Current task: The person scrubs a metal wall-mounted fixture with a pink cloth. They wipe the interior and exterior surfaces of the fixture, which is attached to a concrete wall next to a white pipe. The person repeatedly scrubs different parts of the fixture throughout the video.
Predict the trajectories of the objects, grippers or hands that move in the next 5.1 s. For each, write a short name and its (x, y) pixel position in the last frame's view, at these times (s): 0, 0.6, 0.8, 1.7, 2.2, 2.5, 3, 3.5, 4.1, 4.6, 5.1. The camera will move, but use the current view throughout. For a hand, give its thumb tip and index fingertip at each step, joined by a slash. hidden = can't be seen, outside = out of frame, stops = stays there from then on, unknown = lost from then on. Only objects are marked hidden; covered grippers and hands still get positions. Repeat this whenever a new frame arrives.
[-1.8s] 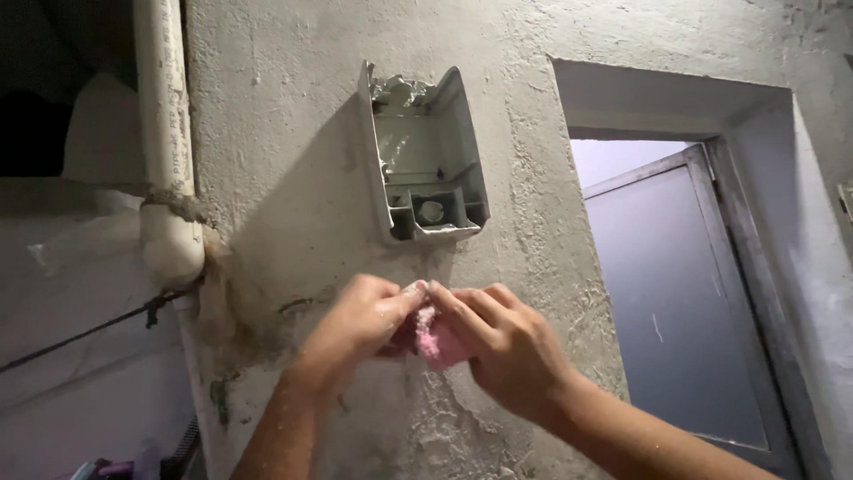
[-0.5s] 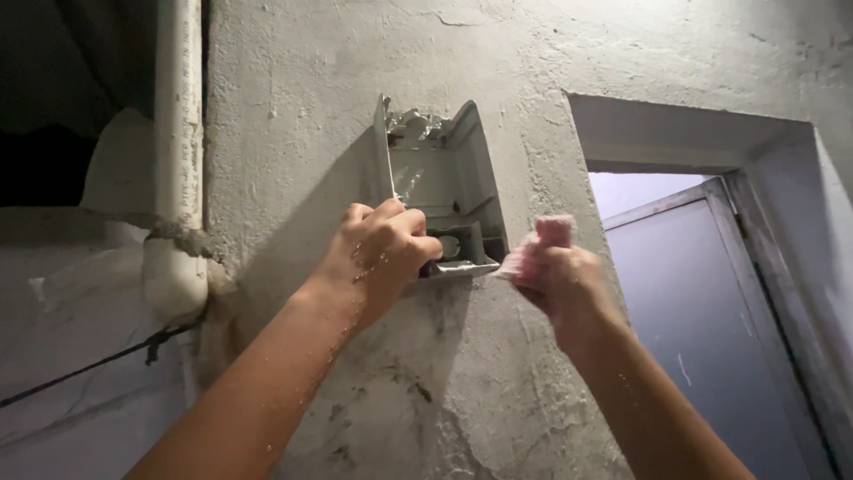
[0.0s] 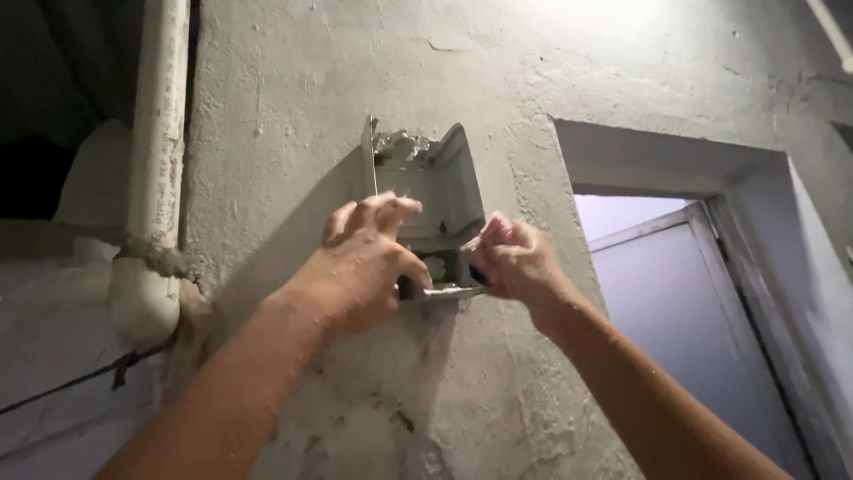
pink scrubbing cloth: (490, 241) (486, 228) (493, 243) (472, 185) (468, 178) (466, 173) (463, 166) (466, 181) (485, 205) (475, 216) (473, 224)
left hand: (392, 287)/(425, 276) (418, 209)/(373, 161) (417, 209)/(373, 161) (412, 213)/(373, 159) (400, 220)/(374, 164) (398, 223)/(375, 165) (395, 219)/(372, 161) (393, 220)/(369, 161) stops
right hand: (495, 246)/(485, 241) (474, 234)/(474, 246) (491, 259)/(484, 264) (469, 194)/(477, 199) (459, 177)/(461, 170) (454, 172)/(461, 162) (463, 200)/(457, 180) (464, 204)/(453, 181) (495, 176)/(481, 203) (466, 241)/(467, 243) (474, 247)/(461, 247)

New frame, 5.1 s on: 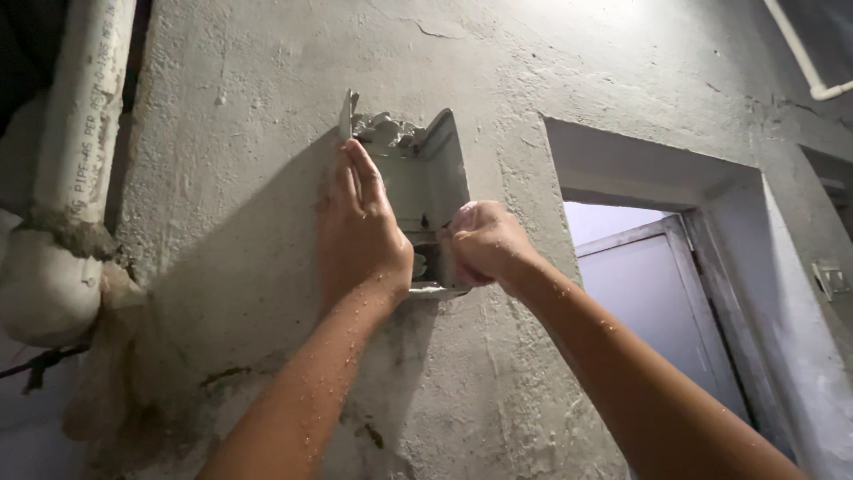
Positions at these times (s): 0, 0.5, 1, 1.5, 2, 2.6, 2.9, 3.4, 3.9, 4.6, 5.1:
pink scrubbing cloth: (464, 219) (466, 237) (502, 273) (505, 292) (468, 291) (458, 288) (463, 281) (469, 307) (476, 194) (456, 166) (476, 198)
right hand: (463, 245)/(449, 243) (459, 230)/(446, 252) (482, 258)/(506, 231) (488, 296)/(494, 269) (464, 294)/(465, 284) (419, 307)/(451, 270) (426, 303)/(449, 279) (455, 290)/(463, 265) (473, 144)/(503, 151) (453, 189)/(457, 194) (458, 186)/(461, 215)

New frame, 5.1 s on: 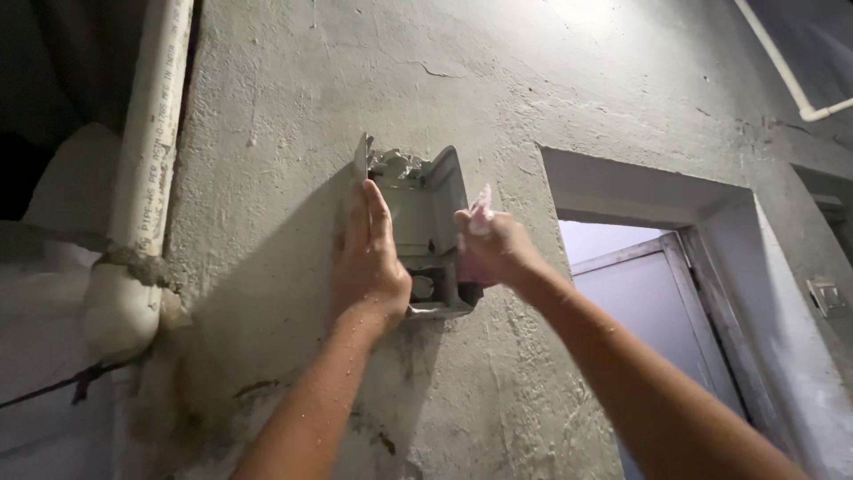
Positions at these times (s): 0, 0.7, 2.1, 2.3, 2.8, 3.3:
pink scrubbing cloth: (478, 227) (427, 301) hidden outside outside outside
right hand: (462, 217)/(465, 242) (429, 321)/(419, 293) unknown

